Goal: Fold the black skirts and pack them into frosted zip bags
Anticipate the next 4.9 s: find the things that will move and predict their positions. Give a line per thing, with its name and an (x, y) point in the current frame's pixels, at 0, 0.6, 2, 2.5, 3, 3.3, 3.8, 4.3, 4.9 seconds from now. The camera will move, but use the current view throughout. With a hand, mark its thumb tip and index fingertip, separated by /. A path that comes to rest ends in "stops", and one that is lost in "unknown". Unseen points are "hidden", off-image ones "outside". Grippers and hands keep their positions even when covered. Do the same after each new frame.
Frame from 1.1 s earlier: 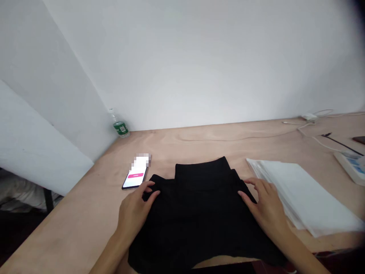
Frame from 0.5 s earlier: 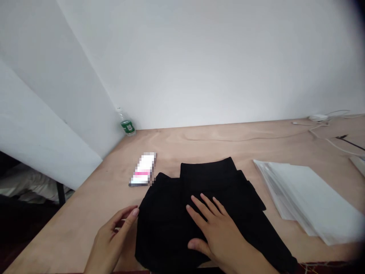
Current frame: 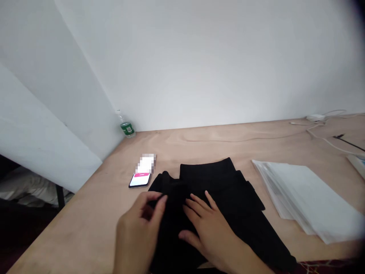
black skirt: (205, 199) (211, 202) (207, 198) (203, 196) (209, 202) (209, 202) (209, 202) (206, 205) (223, 201)
frosted zip bag: (317, 201) (317, 201) (317, 201) (317, 201) (317, 201) (325, 200) (210, 176) (195, 168) (190, 166)
left hand: (166, 199)/(161, 199) (191, 205)/(181, 191) (194, 218)/(208, 212) (212, 210)/(207, 187) (219, 215)/(207, 187) (217, 213)/(208, 186) (203, 199)/(206, 187) (186, 194)/(192, 179) (181, 189)/(186, 171)
right hand: (184, 231)/(181, 207) (226, 207)/(205, 193) (220, 202)/(217, 186) (205, 204)/(202, 185) (260, 185)/(269, 174) (272, 188)/(283, 182) (227, 208)/(213, 192) (213, 188)/(217, 182) (233, 197)/(229, 192)

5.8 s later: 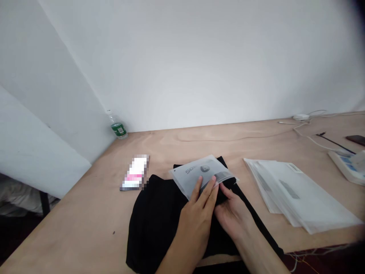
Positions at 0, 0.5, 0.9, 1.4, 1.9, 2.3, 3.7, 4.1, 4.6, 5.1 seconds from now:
black skirt: (216, 186) (204, 187) (201, 188) (200, 193) (202, 190) (201, 190) (200, 195) (201, 193) (214, 131) (220, 145)
black skirt: (171, 221) (171, 221) (171, 221) (171, 221) (171, 221) (171, 221) (171, 221) (171, 221) (171, 221) (198, 209)
frosted zip bag: (202, 175) (203, 187) (201, 189) (200, 193) (203, 191) (201, 191) (200, 195) (201, 193) (212, 131) (220, 146)
left hand: (203, 209)/(221, 186) (197, 217)/(211, 208) (206, 207)/(208, 206) (187, 219)/(193, 218) (168, 216)/(174, 213) (170, 215)/(177, 215) (204, 203)/(193, 178) (182, 192)/(176, 173) (178, 191)/(176, 177) (176, 165)/(174, 164)
right hand: (219, 184)/(212, 180) (216, 197)/(210, 193) (222, 186)/(215, 177) (195, 202)/(194, 178) (179, 222)/(175, 217) (188, 215)/(191, 220) (200, 202)/(200, 180) (213, 214)/(206, 213) (228, 127)/(228, 127) (221, 154)/(221, 156)

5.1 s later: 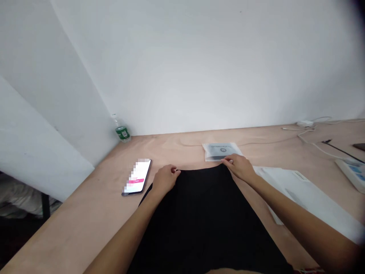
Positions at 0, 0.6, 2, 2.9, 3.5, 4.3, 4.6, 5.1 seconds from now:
black skirt: (202, 217) (207, 216) (203, 225) (201, 214) (199, 213) (193, 211) (201, 202) (199, 206)
left hand: (179, 170)/(177, 169) (180, 190)/(179, 190) unknown
right hand: (224, 160)/(224, 162) (240, 177)/(235, 176) (278, 255)/(276, 255) (250, 193)/(248, 183) (236, 197)/(230, 188) (192, 223)/(184, 212) (204, 201)/(202, 189) (210, 207)/(204, 197)

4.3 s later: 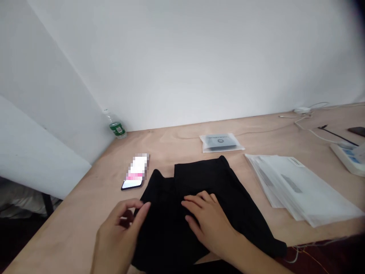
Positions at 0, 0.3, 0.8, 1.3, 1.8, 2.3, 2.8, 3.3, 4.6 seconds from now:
black skirt: (191, 202) (198, 193) (196, 196) (211, 195) (207, 193) (205, 192) (207, 197) stops
frosted zip bag with label: (308, 190) (308, 190) (308, 190) (308, 190) (308, 190) (308, 190) (308, 190) (309, 189) (179, 168)
left hand: (151, 205)/(144, 210) (202, 208)/(205, 206) (186, 199)/(166, 186) (201, 212)/(209, 194) (203, 213)/(216, 205) (221, 210)/(210, 185) (222, 210)/(205, 185) (218, 207)/(205, 183) (176, 192)/(180, 173)
right hand: (190, 213)/(182, 203) (201, 191)/(199, 180) (208, 196)/(201, 188) (222, 189)/(218, 181) (223, 192)/(220, 177) (210, 197)/(209, 179) (237, 187)/(244, 169) (265, 180)/(270, 173) (215, 183)/(218, 172)

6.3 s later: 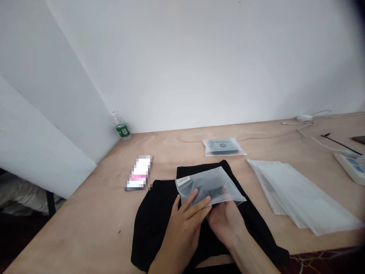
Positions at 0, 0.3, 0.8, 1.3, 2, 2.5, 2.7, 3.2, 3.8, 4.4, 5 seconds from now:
black skirt: (208, 188) (209, 189) (207, 190) (207, 194) (200, 195) (203, 199) (200, 200) (200, 200) (202, 199) (218, 145) (224, 143)
black skirt: (165, 225) (165, 225) (165, 225) (165, 225) (165, 225) (165, 225) (165, 225) (165, 225) (165, 225) (165, 225) (203, 210)
frosted zip bag with label: (208, 187) (208, 189) (207, 190) (207, 194) (199, 194) (203, 200) (199, 200) (200, 199) (202, 200) (218, 145) (224, 143)
left hand: (198, 218)/(214, 209) (204, 206)/(208, 205) (204, 210)/(209, 214) (175, 224)/(186, 223) (168, 215)/(172, 215) (187, 209)/(184, 187) (217, 207)/(204, 182) (212, 212)/(198, 185) (183, 198)/(178, 180) (200, 213)/(195, 194) (181, 168)/(179, 166)
right hand: (219, 186)/(206, 185) (220, 203)/(212, 201) (199, 192)/(196, 178) (193, 223)/(186, 208) (221, 211)/(213, 212) (225, 213)/(217, 192) (205, 199)/(202, 181) (202, 202)/(202, 182) (215, 218)/(208, 213) (230, 145)/(229, 145) (224, 163)/(225, 161)

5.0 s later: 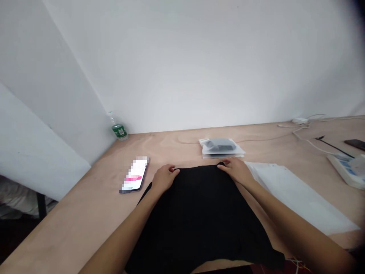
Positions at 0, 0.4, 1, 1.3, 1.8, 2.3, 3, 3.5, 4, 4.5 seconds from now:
black skirt: (200, 213) (202, 212) (206, 215) (206, 217) (197, 219) (199, 219) (194, 210) (191, 213) (191, 213) (194, 211)
left hand: (178, 169)/(176, 168) (179, 170)/(177, 167) (178, 193)/(181, 192) (180, 197)/(184, 193) (146, 272)/(143, 273) (148, 266)/(158, 244) (153, 193)/(147, 193) (141, 215)/(136, 215) (142, 212)/(137, 213) (148, 195)/(142, 200)
right hand: (221, 165)/(222, 162) (220, 165)/(220, 163) (235, 184)/(233, 176) (234, 186)/(229, 179) (271, 259)/(263, 255) (244, 192)/(241, 198) (238, 191)/(236, 185) (187, 228)/(180, 213) (174, 240)/(173, 208) (176, 234)/(175, 207)

